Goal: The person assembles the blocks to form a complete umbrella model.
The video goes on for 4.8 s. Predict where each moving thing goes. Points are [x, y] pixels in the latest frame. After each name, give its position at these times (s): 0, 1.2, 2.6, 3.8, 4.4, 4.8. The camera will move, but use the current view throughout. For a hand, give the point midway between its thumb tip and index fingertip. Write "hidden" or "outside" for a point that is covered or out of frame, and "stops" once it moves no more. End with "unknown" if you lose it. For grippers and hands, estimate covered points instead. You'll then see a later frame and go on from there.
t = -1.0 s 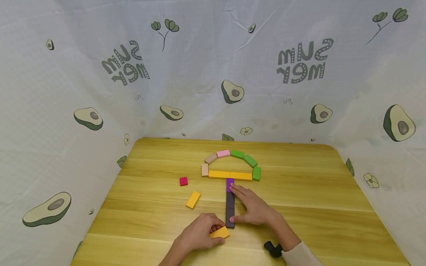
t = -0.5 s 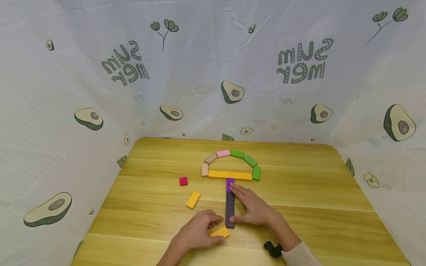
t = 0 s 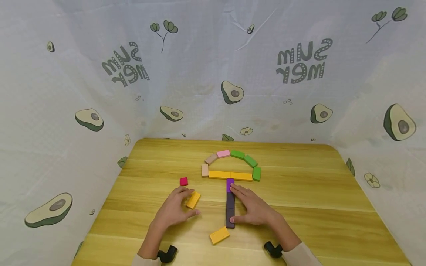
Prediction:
yellow rectangular block: [193, 199] [193, 200] [197, 215] [203, 223] stops
left hand: [205, 203] [204, 202] [207, 218] [213, 227] stops

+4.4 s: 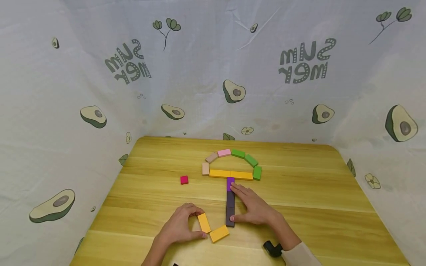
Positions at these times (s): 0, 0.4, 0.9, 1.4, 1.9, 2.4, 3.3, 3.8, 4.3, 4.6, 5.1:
small red cube: [184, 180] [184, 180] [184, 180] [184, 180] [184, 180] [184, 180] [191, 188] [200, 202] [200, 206] stops
left hand: [213, 227] [214, 227] [214, 227] [214, 227] [204, 204] [193, 182] [199, 189] [208, 204] [209, 209] stops

